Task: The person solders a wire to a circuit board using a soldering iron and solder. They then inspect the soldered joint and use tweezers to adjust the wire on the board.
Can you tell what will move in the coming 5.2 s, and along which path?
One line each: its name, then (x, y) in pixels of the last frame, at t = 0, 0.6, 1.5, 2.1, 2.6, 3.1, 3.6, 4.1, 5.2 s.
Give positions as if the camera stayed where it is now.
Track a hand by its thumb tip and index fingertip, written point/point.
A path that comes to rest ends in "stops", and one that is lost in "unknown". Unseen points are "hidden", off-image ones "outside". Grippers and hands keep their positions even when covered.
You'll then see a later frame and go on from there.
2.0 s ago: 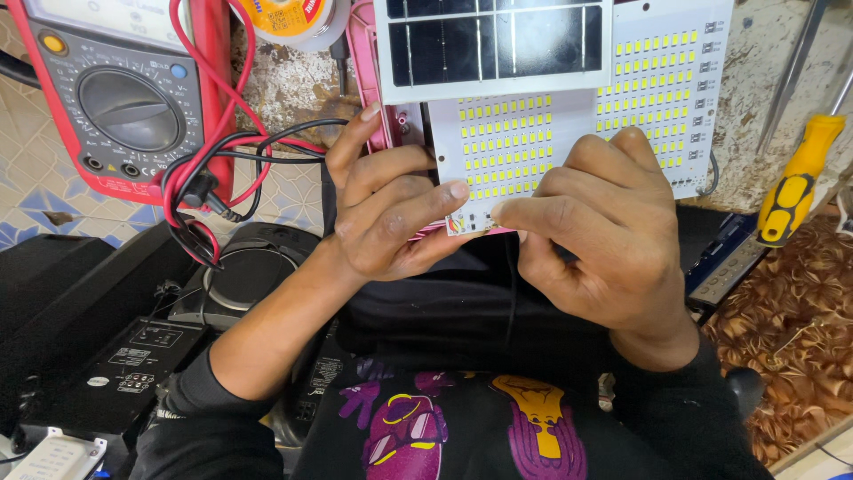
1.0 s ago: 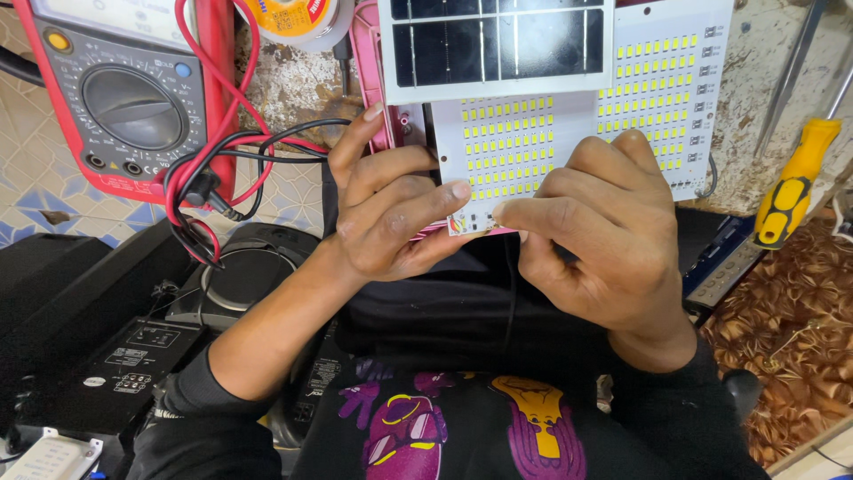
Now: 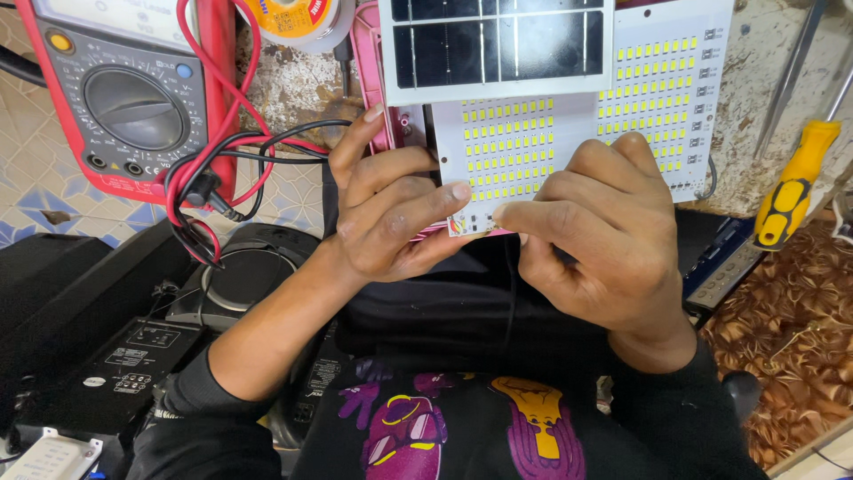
right hand: (521, 214)/(506, 215) (523, 212)/(505, 213) (525, 212)/(506, 216) (526, 211)/(507, 216) (525, 207)/(508, 215) (524, 211)/(505, 216) (524, 212)/(506, 217) (527, 209)/(505, 217) (530, 193)/(521, 222)

